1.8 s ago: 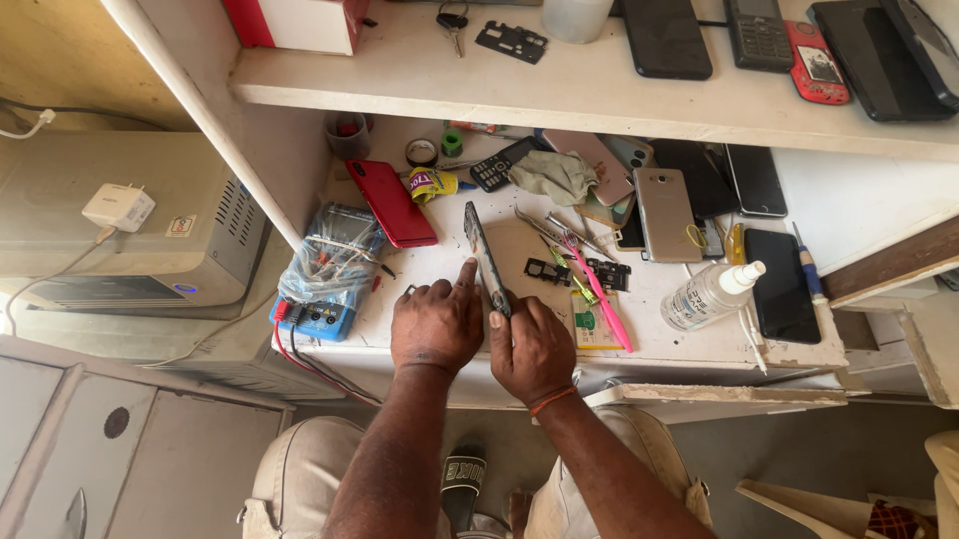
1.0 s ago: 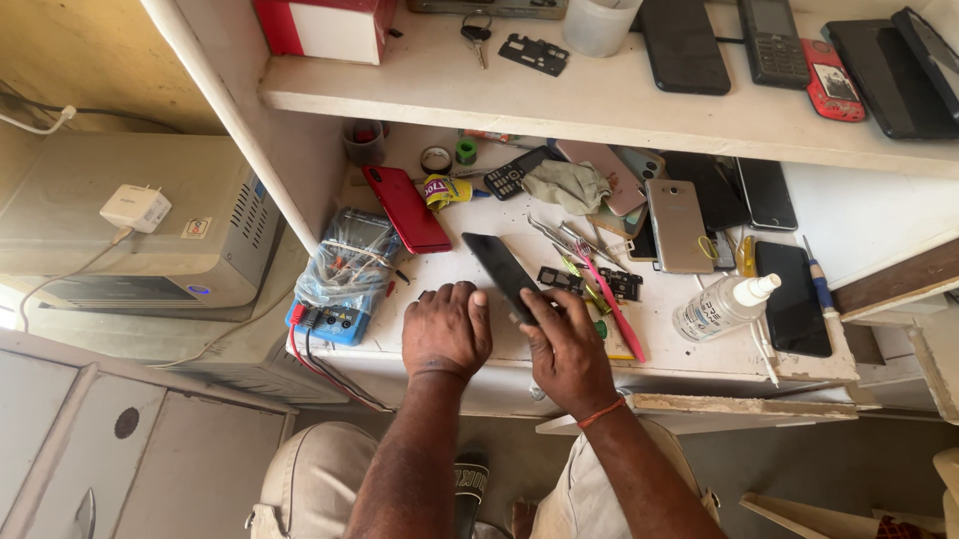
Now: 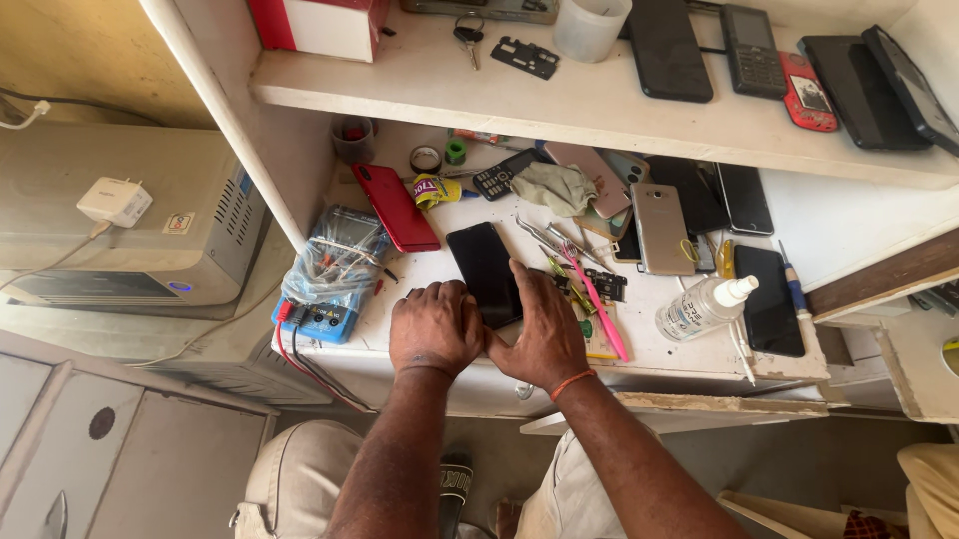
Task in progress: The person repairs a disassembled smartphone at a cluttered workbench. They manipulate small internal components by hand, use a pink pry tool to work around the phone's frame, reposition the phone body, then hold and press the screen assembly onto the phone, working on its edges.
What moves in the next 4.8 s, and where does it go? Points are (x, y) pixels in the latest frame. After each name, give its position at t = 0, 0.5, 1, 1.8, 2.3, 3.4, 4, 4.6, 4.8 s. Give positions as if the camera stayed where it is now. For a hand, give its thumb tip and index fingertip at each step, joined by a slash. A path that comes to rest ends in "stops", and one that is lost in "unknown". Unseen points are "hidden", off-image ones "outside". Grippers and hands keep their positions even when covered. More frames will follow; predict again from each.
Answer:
left hand: (471, 304)/(461, 299) (472, 289)/(457, 293) (480, 300)/(459, 276) (466, 298)/(462, 274) (470, 293)/(457, 282) (468, 304)/(460, 270) (469, 293)/(452, 283) (460, 289)/(446, 292) (461, 289)/(449, 292)
right hand: (484, 329)/(516, 258) (488, 325)/(529, 265) (479, 331)/(539, 255) (472, 336)/(538, 257) (477, 337)/(525, 265) (479, 335)/(532, 259) (472, 339)/(520, 262) (493, 323)/(501, 278) (534, 299)/(531, 275)

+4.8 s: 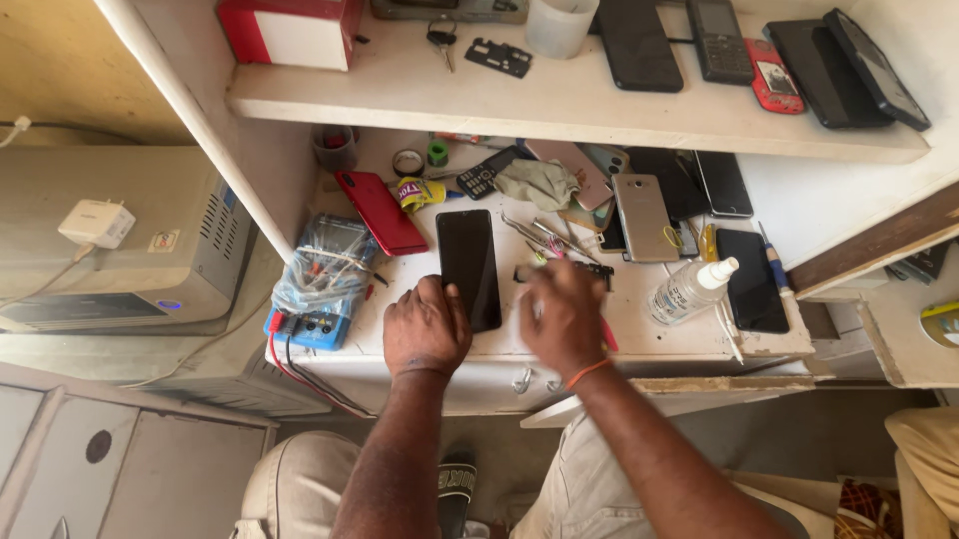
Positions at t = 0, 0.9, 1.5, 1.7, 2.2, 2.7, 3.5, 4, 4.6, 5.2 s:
thin metal pry blade: hidden (545, 266) (544, 269) (542, 269) (529, 245) (524, 238) (514, 225) (515, 229) (510, 256) (506, 268)
left hand: (452, 288)/(440, 292) (461, 292)/(447, 296) (461, 292)/(447, 295) (461, 292)/(447, 296) (463, 293)/(449, 292) (467, 294)/(444, 274) (501, 321)/(432, 273) (501, 319)/(432, 273) (505, 317)/(434, 273) (505, 316)/(442, 280)
right hand: (524, 294)/(519, 270) (558, 277)/(553, 268) (562, 274)/(556, 274) (558, 274)/(557, 267) (527, 239)/(527, 236) (506, 247)/(510, 234) (527, 247)/(523, 229) (523, 244)/(522, 235) (515, 253)/(517, 249) (504, 271)/(504, 275)

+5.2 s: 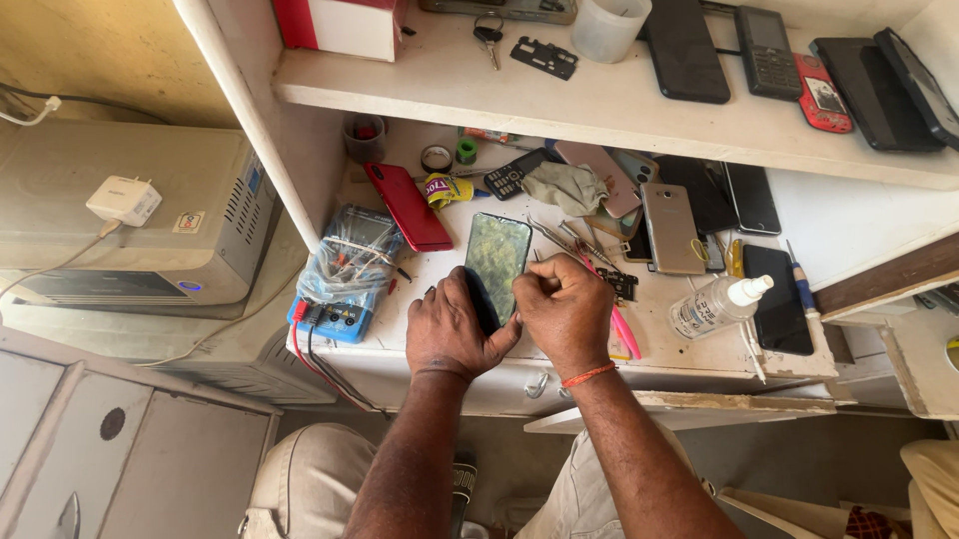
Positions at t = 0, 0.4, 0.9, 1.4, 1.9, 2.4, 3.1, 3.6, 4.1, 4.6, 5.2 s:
black smartphone with cracked screen: (496, 271) (497, 272) (496, 271) (489, 270) (490, 270) (491, 275) (494, 279) (499, 288) (497, 293) (511, 292) (559, 262)
thin metal pry blade: (527, 271) (532, 272) (531, 271) (540, 253) (550, 245) hidden hidden hidden hidden hidden hidden
left hand: (522, 319)/(460, 279) (522, 320)/(458, 276) (521, 315)/(457, 276) (518, 315)/(451, 270) (518, 316)/(451, 268) (522, 323)/(452, 270) (524, 326)/(455, 275) (527, 325)/(458, 275) (526, 325)/(458, 280) (529, 324)/(465, 276) (522, 319)/(477, 298)
right hand: (525, 274)/(525, 278) (526, 276)/(526, 278) (527, 282)/(527, 283) (544, 266)/(544, 263) (559, 252)/(561, 243) (510, 253)/(517, 261) (519, 256)/(524, 249) (524, 280)/(528, 265) (526, 284)/(527, 277) (544, 271)/(541, 263) (623, 236)/(621, 237)

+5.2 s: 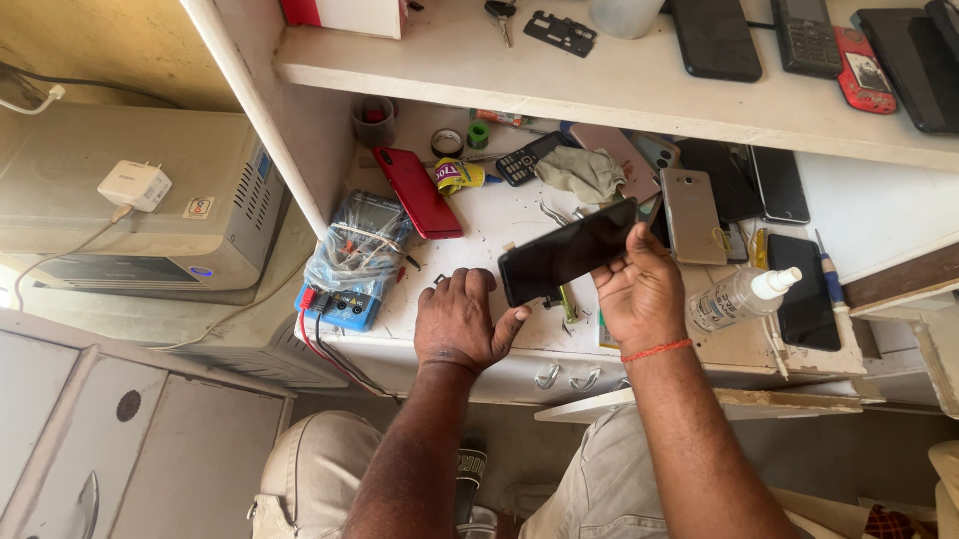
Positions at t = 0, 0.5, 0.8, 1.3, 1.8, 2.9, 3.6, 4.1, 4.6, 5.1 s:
black smartphone with cracked screen: (569, 252) (553, 261) (551, 264) (556, 257) (553, 257) (543, 247) (520, 256) (502, 290) stops
left hand: (530, 309)/(485, 287) (537, 317)/(484, 289) (538, 317)/(485, 292) (528, 305)/(485, 288) (500, 296)/(484, 287) (493, 302)/(479, 287) (494, 301)/(481, 277) (530, 309)/(471, 264) (522, 302)/(472, 272) (526, 306)/(472, 273)
right hand: (638, 226)/(636, 227) (615, 237)/(606, 237) (611, 240)/(603, 239) (619, 239)/(611, 241) (621, 239)/(616, 242) (618, 231)/(613, 235) (570, 260)/(570, 241) (522, 290)/(522, 268) (492, 290)/(492, 267) (499, 289)/(499, 265)

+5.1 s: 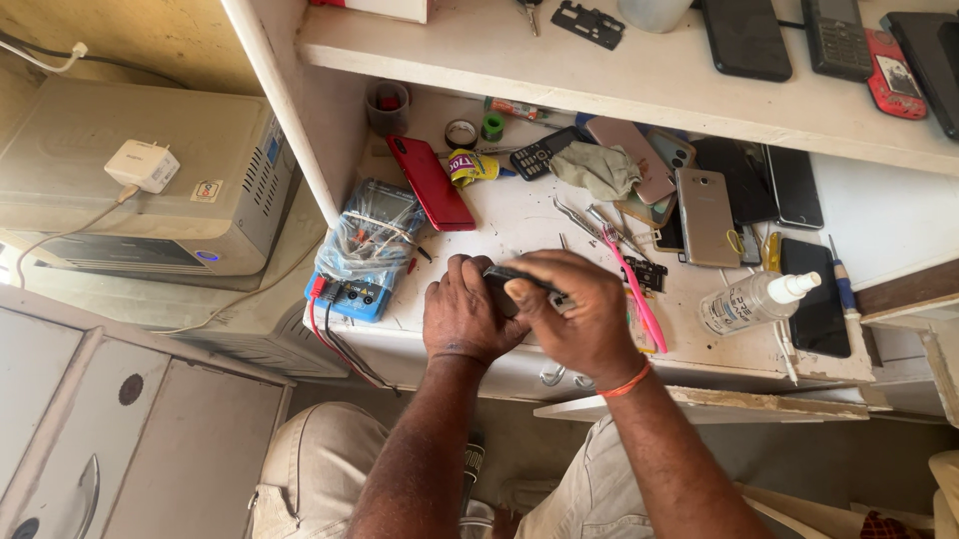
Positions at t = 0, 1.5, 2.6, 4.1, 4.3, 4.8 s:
right hand: (514, 285)/(514, 261) (547, 239)/(549, 232) (549, 255)/(543, 246) (548, 246)/(544, 243) (542, 242)/(538, 237) (551, 256)/(537, 246)

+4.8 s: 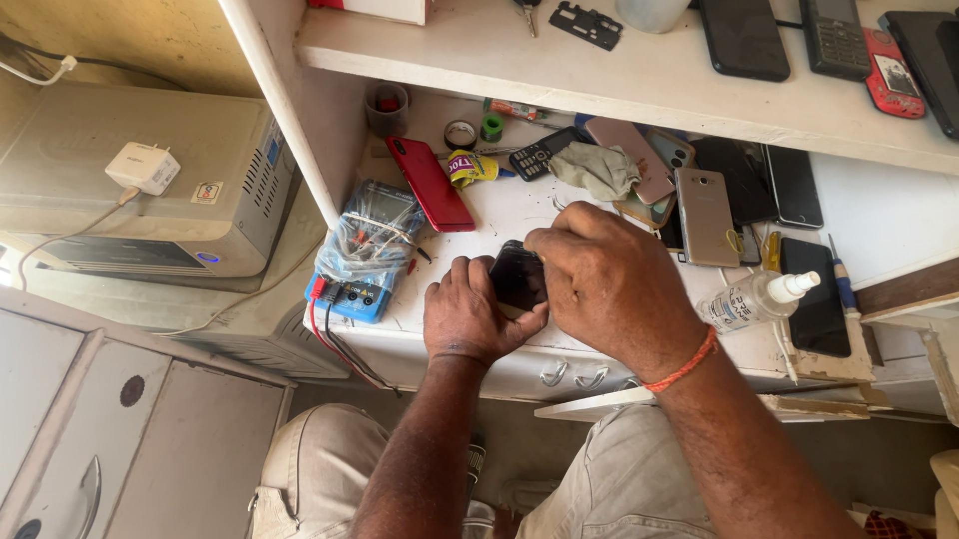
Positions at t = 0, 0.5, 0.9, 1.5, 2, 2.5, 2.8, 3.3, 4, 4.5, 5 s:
black smartphone with cracked screen: (518, 277) (526, 265) (524, 267) (521, 267) (525, 265) (522, 265) (521, 267) (524, 265) (542, 266) (539, 257) (532, 262)
thin metal pry blade: (542, 240) (558, 238) (570, 235) (563, 240) (589, 244) (570, 232) (564, 231) (566, 233) (602, 243) (620, 259) (591, 249)
right hand: (548, 256)/(533, 247) (593, 250)/(577, 236) (587, 242)/(576, 230) (573, 242)/(565, 233) (605, 256)/(590, 243) (586, 234)/(574, 224) (573, 232)/(566, 224) (579, 236)/(568, 229) (622, 246)/(603, 237) (629, 256)/(615, 253) (604, 241)/(599, 233)

